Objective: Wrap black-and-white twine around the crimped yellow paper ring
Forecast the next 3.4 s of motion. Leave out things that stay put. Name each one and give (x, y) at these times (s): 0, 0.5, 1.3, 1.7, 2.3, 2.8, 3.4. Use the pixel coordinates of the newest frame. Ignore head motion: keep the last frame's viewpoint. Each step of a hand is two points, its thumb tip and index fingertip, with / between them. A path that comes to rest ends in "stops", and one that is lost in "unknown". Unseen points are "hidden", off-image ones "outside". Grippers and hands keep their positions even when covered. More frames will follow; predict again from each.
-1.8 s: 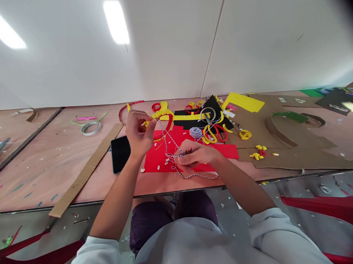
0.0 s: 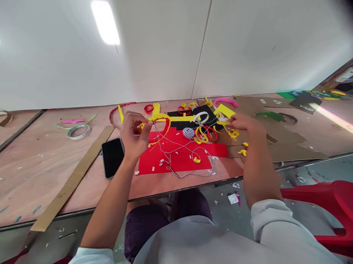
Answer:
crimped yellow and red paper ring: (156, 129) (156, 130) (156, 130) (155, 131) (159, 134) (150, 126) (157, 131)
black-and-white twine: (178, 153) (179, 152) (179, 160) (172, 161) (178, 162) (182, 152) (172, 157)
left hand: (151, 121)/(147, 124) (152, 122)/(148, 123) (149, 122)/(144, 123) (150, 121)/(143, 122) (148, 120)/(139, 122) (135, 114)/(126, 120) (149, 120)/(140, 122)
right hand: (231, 128)/(230, 128) (235, 107)/(243, 111) (213, 144)/(216, 144) (165, 136)/(159, 134) (175, 131)/(173, 129) (195, 119)/(194, 120) (169, 137)/(171, 141)

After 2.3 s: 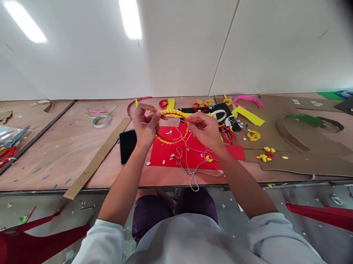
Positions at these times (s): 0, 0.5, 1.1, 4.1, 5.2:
crimped yellow and red paper ring: (172, 127) (164, 118) (171, 124) (144, 102) (166, 115)
black-and-white twine: (189, 157) (194, 148) (183, 151) hidden (178, 144)
left hand: (162, 112)/(154, 114) (150, 106)/(142, 111) (164, 113)/(155, 114) (142, 88)/(120, 89) (155, 102)/(143, 104)
right hand: (188, 126)/(186, 123) (211, 114)/(210, 116) (181, 131)/(183, 135) unknown

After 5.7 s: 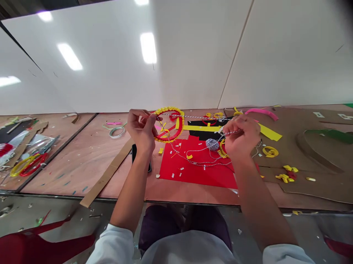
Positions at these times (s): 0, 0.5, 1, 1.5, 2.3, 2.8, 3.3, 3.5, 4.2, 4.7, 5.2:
crimped yellow and red paper ring: (168, 125) (175, 131) (183, 137) (171, 129) (163, 126) (151, 121) (161, 125) (169, 128) (168, 129) (176, 133) (180, 138)
black-and-white twine: (210, 143) (206, 157) (221, 159) (210, 141) (223, 139) (217, 147) (212, 154) (210, 157) (204, 151) (197, 149) (190, 152)
left hand: (158, 114)/(147, 119) (163, 118)/(152, 122) (176, 124)/(167, 126) (160, 116)/(150, 120) (151, 112)/(142, 120) (135, 113)/(130, 122) (151, 113)/(141, 120) (160, 117)/(149, 122) (161, 119)/(152, 122) (167, 122)/(158, 123) (177, 128)/(166, 127)
right hand: (235, 122)/(238, 132) (218, 122)/(228, 114) (185, 136)/(181, 135) (218, 120)/(215, 123) (238, 112)/(247, 103) unknown

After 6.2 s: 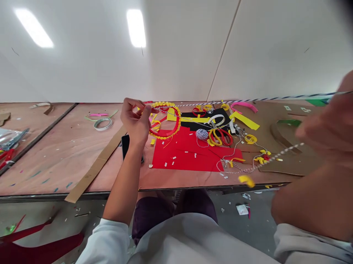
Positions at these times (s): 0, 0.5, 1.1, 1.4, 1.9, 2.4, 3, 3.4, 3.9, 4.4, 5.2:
crimped yellow and red paper ring: (164, 121) (167, 121) (171, 125) (173, 126) (176, 129) (174, 129) (175, 128) (176, 127) (177, 129) (178, 128) (176, 130)
left hand: (153, 105)/(142, 110) (155, 106)/(144, 111) (166, 112)/(155, 115) (170, 113)/(158, 116) (169, 113)/(158, 116) (165, 109)/(155, 114) (166, 113)/(158, 114) (168, 113)/(157, 115) (171, 115)/(160, 119) (172, 115)/(163, 117) (169, 111)/(160, 116)

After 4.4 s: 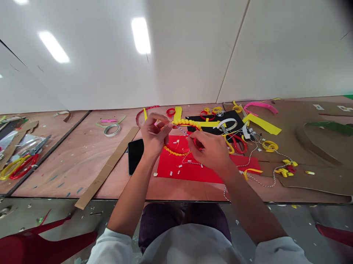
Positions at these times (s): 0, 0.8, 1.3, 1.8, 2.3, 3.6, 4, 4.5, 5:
black-and-white twine: (196, 161) (200, 161) (201, 161) (204, 162) (205, 162) (201, 163) stops
left hand: (176, 123)/(167, 125) (173, 119)/(164, 124) (177, 123)/(171, 126) (181, 126)/(174, 128) (185, 130)/(178, 125) (182, 129)/(176, 125) (178, 129)/(172, 126) (178, 129)/(173, 125) (181, 128)/(177, 125)
right hand: (190, 138)/(190, 142) (197, 135)/(202, 142) (201, 135)/(205, 137) (195, 135)/(196, 123) (198, 130)/(197, 127) (190, 137)/(192, 140) (192, 136)/(194, 139) stops

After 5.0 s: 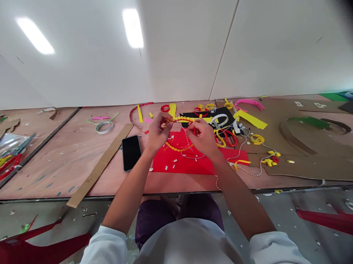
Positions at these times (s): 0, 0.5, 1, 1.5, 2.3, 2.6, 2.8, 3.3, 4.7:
crimped yellow and red paper ring: (179, 134) (179, 134) (179, 134) (178, 135) (176, 135) (178, 135) (178, 136) (180, 134) (166, 126)
left hand: (175, 123)/(171, 120) (173, 122)/(168, 120) (172, 123)/(169, 120) (174, 126)/(169, 120) (174, 130)/(171, 123) (173, 133)/(172, 124) (172, 134)/(172, 124) (175, 132)/(175, 121) (156, 129)/(150, 121)
right hand: (187, 130)/(189, 134) (187, 130)/(189, 134) (186, 130)/(187, 133) (186, 134)/(187, 135) (177, 136)/(176, 132) (181, 135)/(177, 134) (180, 136)/(177, 133) (180, 135)/(178, 133) (212, 144)/(209, 142)

